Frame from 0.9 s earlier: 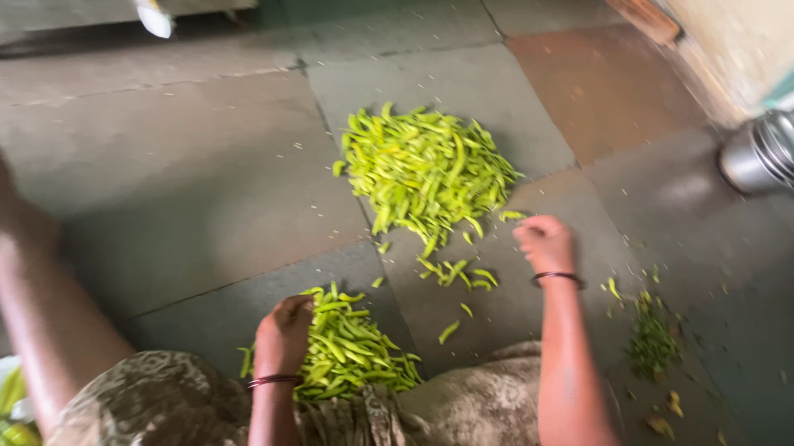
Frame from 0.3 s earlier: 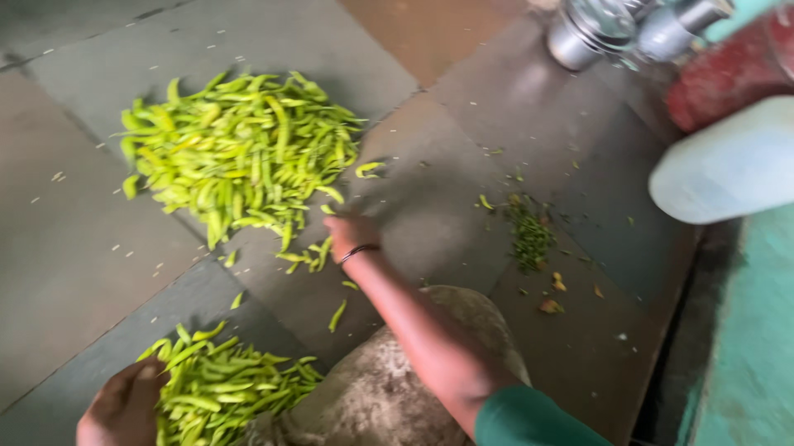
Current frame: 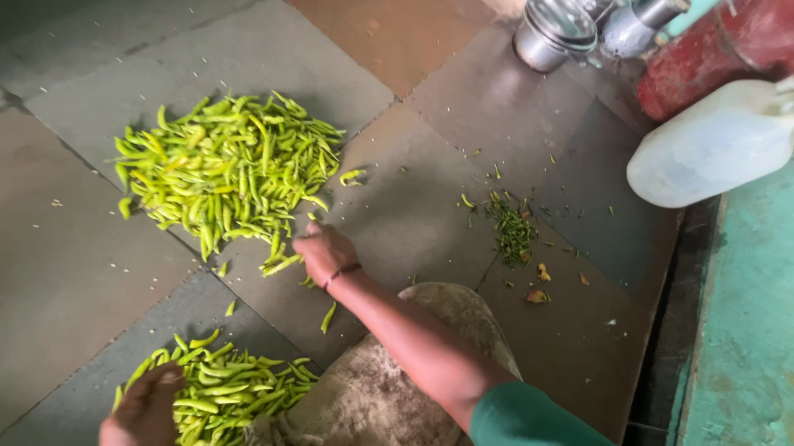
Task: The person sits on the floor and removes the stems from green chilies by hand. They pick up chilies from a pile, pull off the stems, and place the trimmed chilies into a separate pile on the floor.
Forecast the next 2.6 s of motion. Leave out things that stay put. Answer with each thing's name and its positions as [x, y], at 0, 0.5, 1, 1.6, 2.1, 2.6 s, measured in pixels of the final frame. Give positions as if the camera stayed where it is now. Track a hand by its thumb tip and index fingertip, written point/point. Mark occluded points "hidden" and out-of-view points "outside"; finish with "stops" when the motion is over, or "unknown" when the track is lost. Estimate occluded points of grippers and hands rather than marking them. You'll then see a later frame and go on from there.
green chili: [285, 263] [238, 381] hidden hidden hidden hidden
green chili: hidden [287, 296] [314, 281] [198, 386] hidden hidden
left hand: [174, 378]/[174, 368] [187, 379]/[190, 385] [87, 400]/[97, 413] [215, 388]/[213, 366] [208, 405]/[203, 416] [128, 413]/[121, 418]
right hand: [308, 252]/[304, 254] [256, 371]/[250, 370] [321, 264]/[331, 260] [219, 366]/[221, 362] [303, 252]/[289, 248] [308, 243]/[283, 231]

